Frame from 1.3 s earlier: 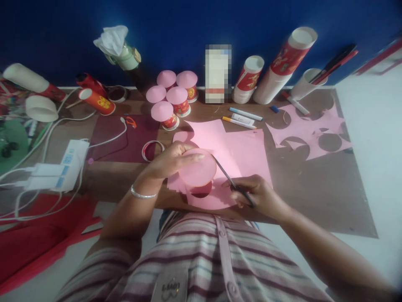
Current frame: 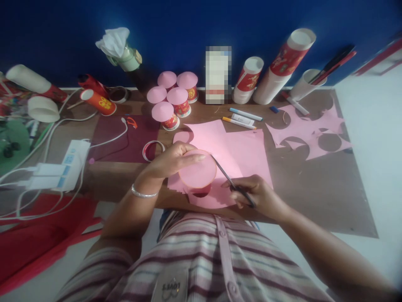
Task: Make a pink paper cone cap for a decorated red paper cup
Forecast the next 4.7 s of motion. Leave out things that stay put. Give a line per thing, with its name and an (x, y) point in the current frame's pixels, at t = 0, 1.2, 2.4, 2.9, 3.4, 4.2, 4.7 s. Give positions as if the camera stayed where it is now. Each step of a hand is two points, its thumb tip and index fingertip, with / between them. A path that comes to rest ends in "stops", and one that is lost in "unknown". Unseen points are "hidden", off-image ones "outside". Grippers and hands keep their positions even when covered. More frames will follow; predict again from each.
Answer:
pink paper circle: (198, 169) (197, 171) (197, 173) (197, 173) (198, 175) (199, 178) (200, 179)

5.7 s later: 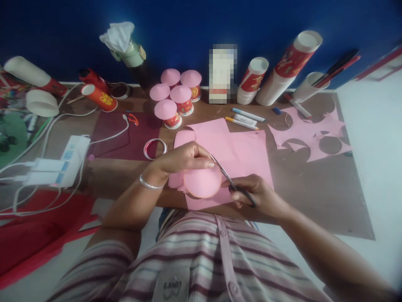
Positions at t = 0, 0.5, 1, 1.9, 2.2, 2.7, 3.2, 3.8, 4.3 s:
black-handled scissors: (232, 182) (233, 182) (233, 183) (232, 180) (231, 169) (229, 162) (222, 173) (228, 180) (230, 164)
pink paper circle: (202, 178) (203, 178) (203, 179) (202, 161) (205, 145) (201, 143) (190, 135) (198, 144) (191, 145)
left hand: (215, 166)/(214, 173) (216, 167)/(216, 172) (216, 167)/(215, 173) (206, 148)/(203, 152) (202, 145)/(200, 137) (198, 144)/(194, 132) (187, 134)/(182, 131) (195, 141)/(191, 139) (186, 141)/(184, 139)
right hand: (230, 195)/(226, 200) (229, 196)/(223, 194) (229, 198)/(224, 197) (232, 181)/(225, 175) (239, 172)/(233, 164) (236, 166)/(233, 162) (234, 179)/(226, 171) (244, 186)/(236, 182) (240, 172)/(237, 169)

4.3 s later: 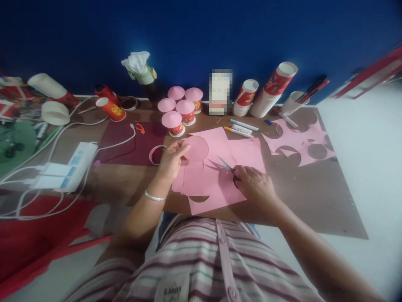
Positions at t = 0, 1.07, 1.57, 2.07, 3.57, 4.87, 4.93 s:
black-handled scissors: (230, 169) (239, 159) (258, 157) (281, 148) (239, 131) (237, 134) (235, 136)
pink paper circle: (195, 149) (225, 170) (241, 165) (259, 158) (217, 133) (210, 132) (208, 130)
pink paper sheet with curved notches: (210, 169) (210, 169) (213, 168) (221, 165) (218, 172) stops
left hand: (191, 145)/(188, 145) (215, 172)/(227, 170) (206, 138)/(207, 131) (192, 147)/(188, 149) (219, 136)/(216, 137) (210, 132)/(207, 137) (208, 130)/(205, 136)
right hand: (240, 176)/(237, 173) (232, 171)/(235, 160) (247, 167)/(250, 158) (268, 159)/(273, 151) (232, 141)/(234, 134) (233, 139)/(233, 137) (230, 142)/(229, 139)

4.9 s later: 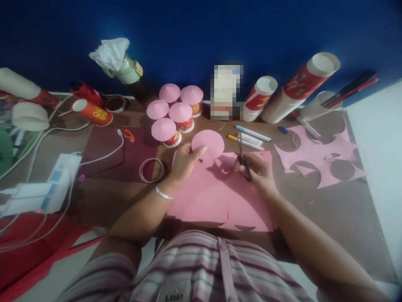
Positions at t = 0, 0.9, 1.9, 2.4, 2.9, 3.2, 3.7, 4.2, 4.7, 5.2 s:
black-handled scissors: (242, 155) (228, 171) (227, 170) (227, 170) (227, 171) (228, 171) (228, 171) (227, 170) (228, 169) (245, 176)
pink paper circle: (208, 146) (208, 147) (207, 146) (207, 145) (207, 146) (208, 146) (207, 146) (208, 146) (201, 142) (204, 150)
left hand: (208, 147)/(205, 152) (207, 148)/(204, 152) (207, 147)/(204, 151) (207, 147)/(204, 151) (207, 148)/(203, 152) (208, 148)/(204, 151) (206, 147)/(204, 150) (206, 148)/(206, 152) (202, 143)/(201, 148) (205, 156)/(206, 152)
right hand: (236, 166)/(234, 157) (225, 181)/(220, 168) (226, 179)/(220, 168) (226, 179)/(220, 167) (225, 179)/(219, 169) (225, 179)/(219, 168) (226, 178)/(219, 168) (227, 177)/(219, 168) (231, 175)/(225, 166) (260, 179)/(248, 172)

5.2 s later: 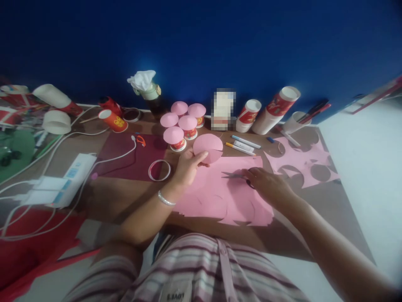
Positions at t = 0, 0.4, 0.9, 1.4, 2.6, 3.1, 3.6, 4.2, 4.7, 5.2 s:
black-handled scissors: (241, 175) (244, 178) (251, 172) (251, 172) (251, 172) (251, 172) (251, 172) (251, 172) (244, 177) (245, 177)
pink paper circle: (208, 148) (213, 159) (215, 171) (217, 164) (218, 159) (219, 157) (222, 157) (217, 155) stops
left hand: (209, 151)/(209, 151) (214, 163)/(214, 159) (216, 158)/(213, 162) (215, 158)/(210, 161) (211, 151)/(211, 150) (211, 153)/(210, 148) (211, 154)/(214, 153) (213, 157)/(213, 156) (212, 157)/(209, 156) (213, 157)/(209, 155)
right hand: (254, 178)/(244, 173) (251, 177)/(246, 172) (221, 173)/(226, 176) (220, 162)/(225, 167) (227, 157)/(228, 152) (229, 157)/(231, 152) (232, 157)/(235, 151) (233, 154)/(228, 155) (255, 179)/(248, 173) (258, 182)/(249, 175)

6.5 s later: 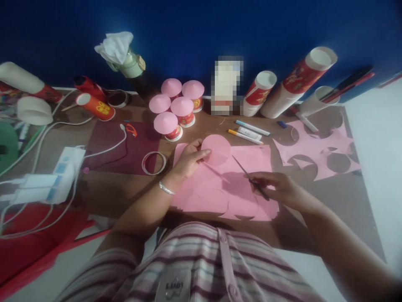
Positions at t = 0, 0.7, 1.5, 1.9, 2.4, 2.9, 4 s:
black-handled scissors: (250, 179) (240, 176) (239, 175) stops
right hand: (252, 188)/(243, 178) (240, 183)/(231, 171) (239, 183)/(230, 171) (239, 182)/(229, 170) (239, 181)/(229, 171) (241, 180)/(230, 170) (242, 179)/(231, 169)

